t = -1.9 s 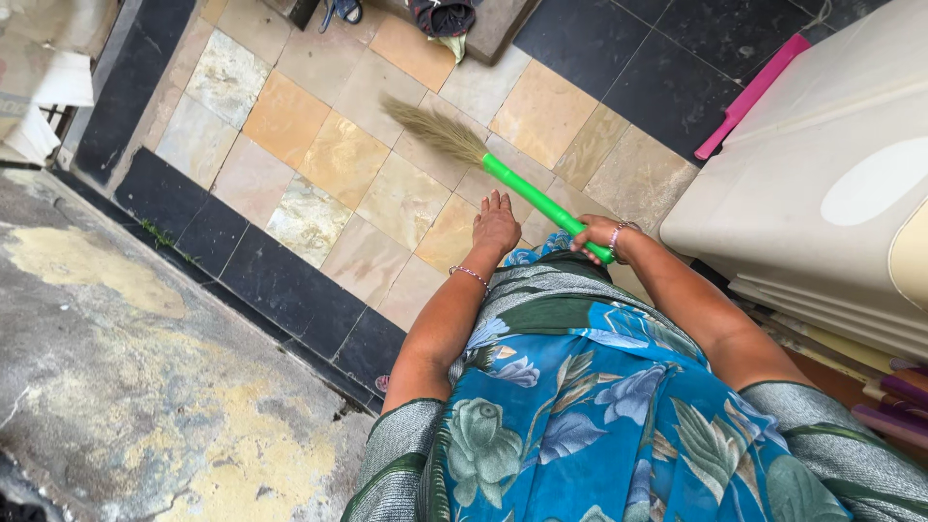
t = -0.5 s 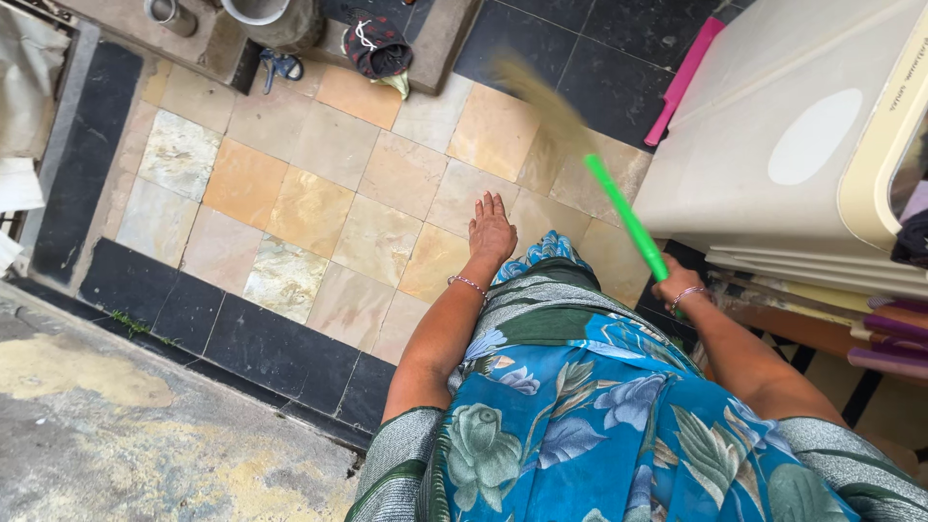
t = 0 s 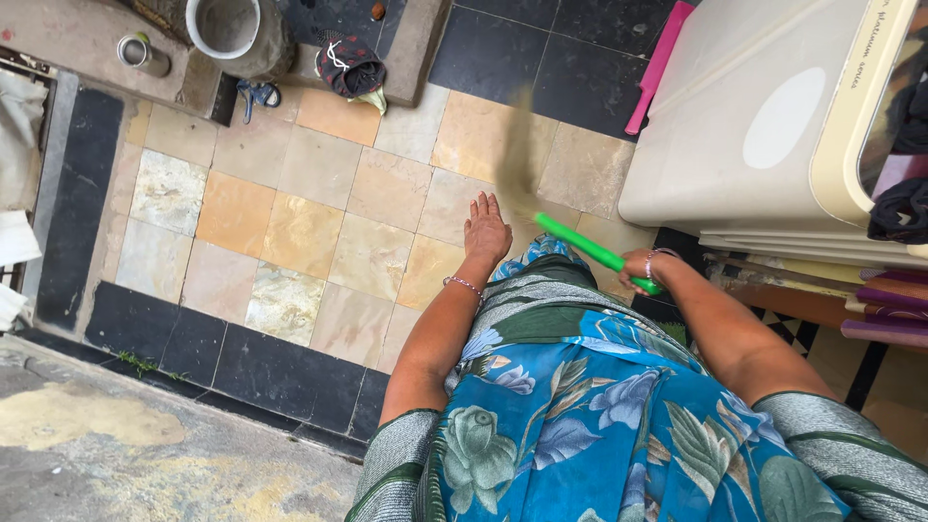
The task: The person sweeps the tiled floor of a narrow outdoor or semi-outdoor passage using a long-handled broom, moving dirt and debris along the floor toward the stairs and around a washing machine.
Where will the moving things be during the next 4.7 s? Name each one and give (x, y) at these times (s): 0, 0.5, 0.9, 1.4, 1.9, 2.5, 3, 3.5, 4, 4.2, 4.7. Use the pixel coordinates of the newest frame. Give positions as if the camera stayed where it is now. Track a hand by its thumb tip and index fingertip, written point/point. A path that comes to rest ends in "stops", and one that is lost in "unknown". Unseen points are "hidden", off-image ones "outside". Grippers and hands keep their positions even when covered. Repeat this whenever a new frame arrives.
grass broom with green handle: (544, 220) (650, 94) (614, 44) (509, 135) (691, 20) (518, 74) (484, 142) (470, 191) (451, 218) (390, 183) (446, 187)
left hand: (505, 226)/(489, 194) (541, 189)/(525, 153) (523, 168)/(499, 134) (538, 162)/(513, 129) (547, 161)/(523, 130) (524, 178)/(497, 151) (522, 190)/(496, 163) (493, 225)/(464, 199) (443, 250)/(411, 229) (441, 252)/(409, 234) (442, 229)/(411, 219)
right hand: (622, 287)/(614, 278) (664, 228)/(674, 193) (642, 131)/(645, 124) (617, 190)/(597, 163) (671, 125)/(673, 129) (597, 129)/(590, 116) (597, 207)/(582, 183) (571, 238)/(559, 227) (527, 246)/(529, 242) (482, 224)/(477, 212) (562, 124)/(542, 120)

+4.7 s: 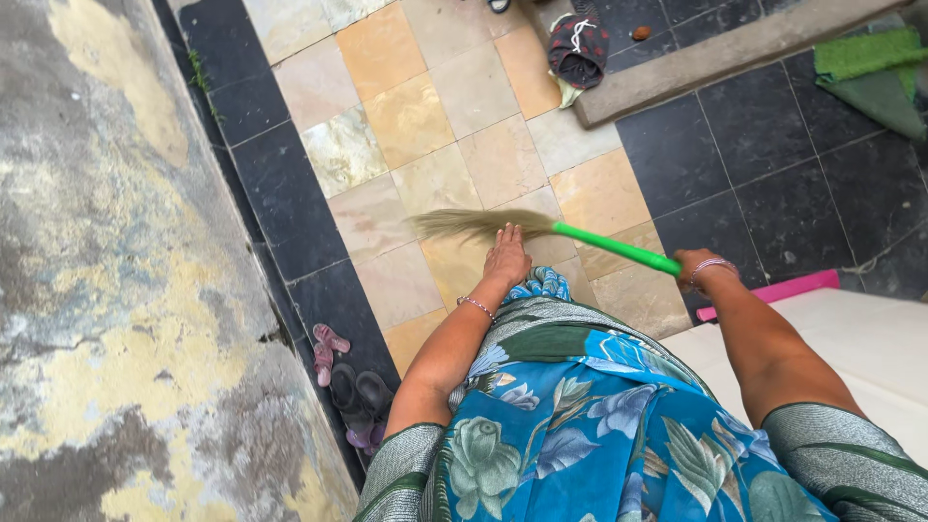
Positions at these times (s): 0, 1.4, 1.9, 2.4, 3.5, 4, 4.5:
grass broom with green handle: (560, 229) (438, 279) (434, 213) (398, 287) (316, 267) (277, 167) (278, 180)
left hand: (529, 259)/(515, 226) (468, 301)/(443, 278) (416, 328)/(391, 307) (408, 288)/(383, 271) (315, 275)/(290, 263) (301, 278)/(280, 264) (288, 246)/(264, 232)
right hand: (687, 287)/(676, 266) (566, 283)/(557, 259) (506, 266)/(516, 251) (492, 274)/(483, 256) (394, 252)/(391, 238) (359, 223)/(366, 209) (342, 212)/(354, 204)

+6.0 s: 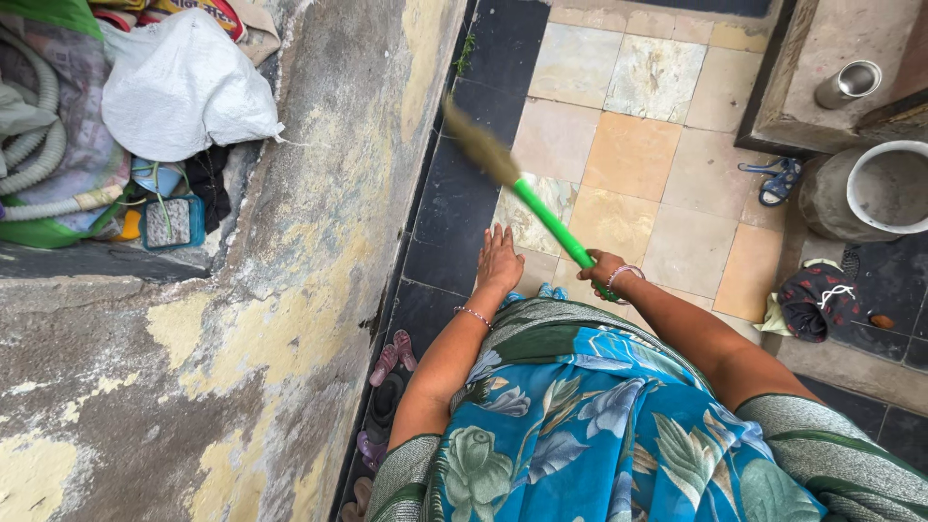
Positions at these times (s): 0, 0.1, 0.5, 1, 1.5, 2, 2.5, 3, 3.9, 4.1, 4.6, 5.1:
grass broom with green handle: (522, 188) (508, 207) (567, 144) (490, 143) (533, 61) (559, 23) (522, 6) outside outside outside (677, 5) (637, 27)
left hand: (522, 256)/(507, 227) (525, 251)/(510, 222) (508, 227)/(496, 198) (486, 179)/(479, 149) (491, 152)/(485, 124) (501, 96)/(492, 71) (529, 48)/(519, 21) (517, 19)/outside outside outside outside (591, 49)/(613, 25)
right hand: (578, 277)/(585, 252) (571, 275)/(576, 252) (562, 226)/(572, 221) (515, 209)/(528, 201) (530, 163)/(545, 156) (555, 86)/(563, 96) (549, 85)/(559, 79) (547, 35)/(559, 40) outside (566, 3)/(576, 6) (618, 34)/(617, 44) (583, 87)/(593, 98)

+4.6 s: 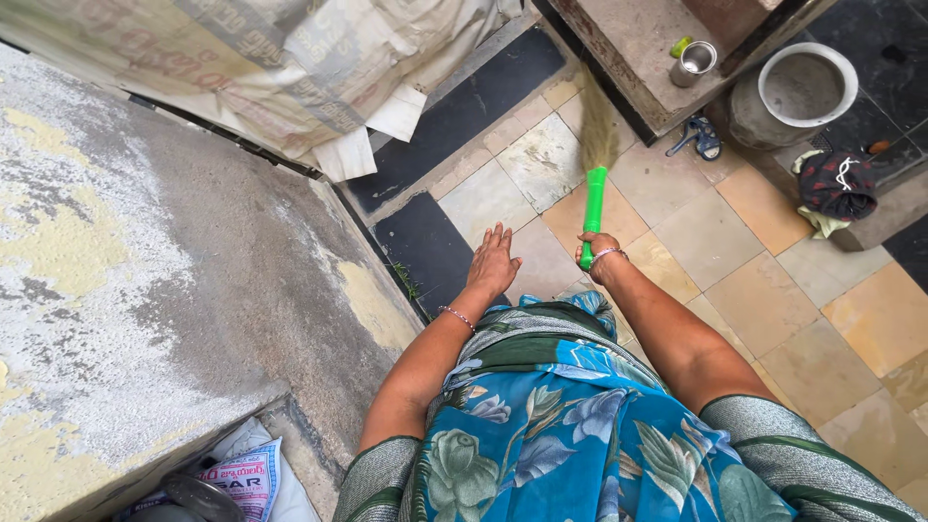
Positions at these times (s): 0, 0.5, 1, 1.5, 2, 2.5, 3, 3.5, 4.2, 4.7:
grass broom with green handle: (596, 177) (581, 212) (625, 204) (725, 228) (763, 233) (757, 318) (739, 302) (700, 244) (696, 313) (796, 464)
left hand: (520, 261)/(508, 229) (584, 268)/(574, 234) (621, 272)/(614, 239) (649, 274)/(643, 241) (683, 277)/(684, 246) (649, 287)/(657, 259) unknown
right hand: (575, 229)/(579, 233) (597, 288)/(603, 279) (634, 307)/(644, 294) (703, 317)/(709, 310) (739, 339)/(754, 327) (692, 368)/(697, 369) (646, 360)/(653, 361) (646, 317)/(648, 317) (640, 360)/(639, 362) (693, 454)/(696, 458)

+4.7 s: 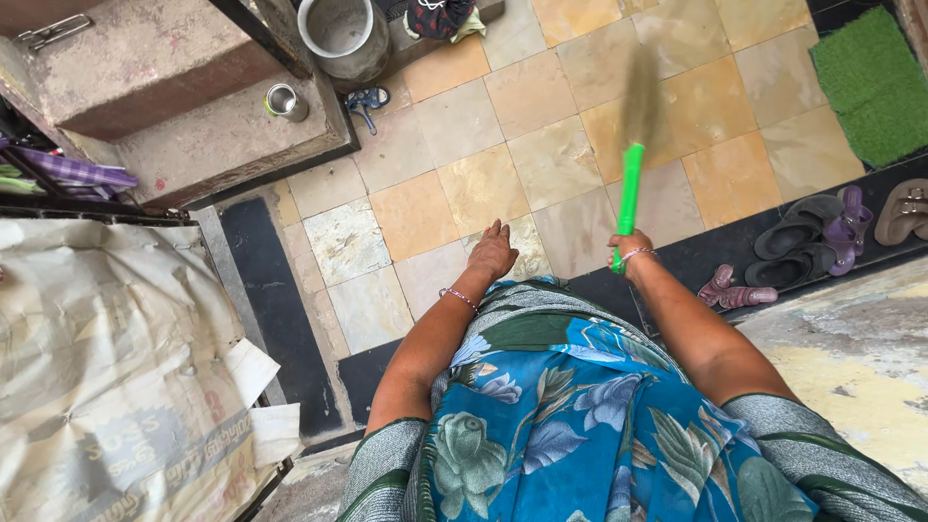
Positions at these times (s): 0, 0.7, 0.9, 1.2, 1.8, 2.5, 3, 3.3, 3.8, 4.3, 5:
grass broom with green handle: (634, 155) (584, 145) (683, 158) (596, 231) (470, 206) (418, 219) (389, 288) (373, 263) (420, 246) (459, 184) (527, 157)
left hand: (516, 252)/(504, 224) (559, 245)/(548, 211) (560, 246)/(548, 212) (539, 247)/(525, 216) (490, 257)/(473, 229) (429, 282)/(411, 258) (420, 282)/(401, 261) (400, 300)/(381, 280) (426, 278)/(412, 254) (449, 269)/(436, 244) (468, 267)/(456, 241)
right hand: (606, 237)/(612, 234) (599, 256)/(609, 235) (647, 245)/(650, 243) (598, 280)/(598, 282) (580, 278)/(568, 263) (490, 261)/(489, 253) (507, 291)/(493, 274) (445, 282)/(446, 271) (529, 282)/(529, 278) (547, 247)/(548, 225) (577, 244)/(585, 233)

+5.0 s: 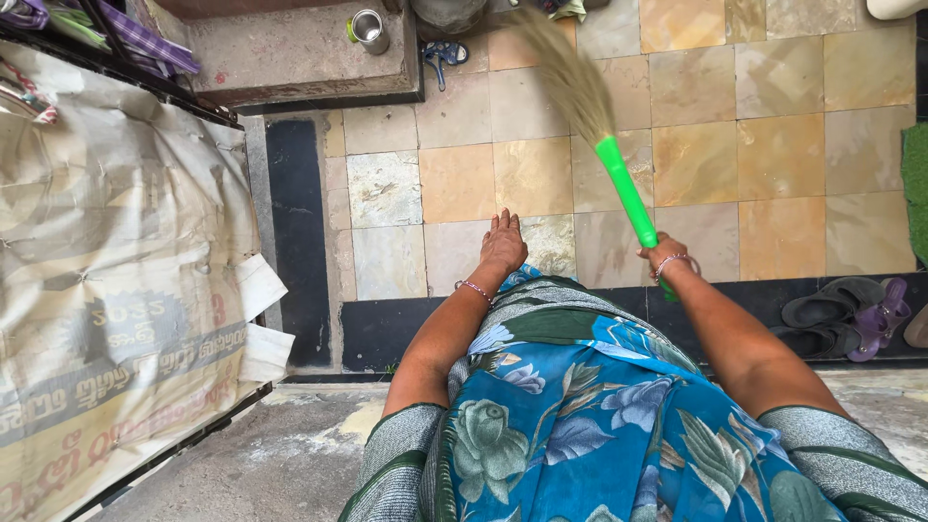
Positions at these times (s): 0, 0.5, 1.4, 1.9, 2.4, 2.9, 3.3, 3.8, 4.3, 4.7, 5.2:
grass broom with green handle: (609, 151) (576, 148) (731, 201) (680, 177) (817, 299) (760, 216) (761, 345) (686, 268) (619, 336) (650, 311) (578, 345)
left hand: (518, 243)/(512, 214) (536, 240)/(527, 205) (557, 227)/(551, 189) (623, 234)/(626, 195) (656, 244)/(663, 205) (699, 264)/(715, 232) (680, 257)/(702, 228) (612, 269)/(636, 250) (608, 290)/(635, 273) (594, 327)/(624, 312) (555, 352)/(586, 337)
right hand: (632, 251)/(642, 243) (595, 234)/(600, 232) (671, 254)/(673, 259) (669, 273)/(687, 255) (742, 319)/(742, 326) (701, 314)/(710, 305) (696, 362)/(694, 369) (601, 335)/(616, 335) (553, 381)/(553, 387) (562, 366)/(571, 367) (516, 384)/(519, 387)

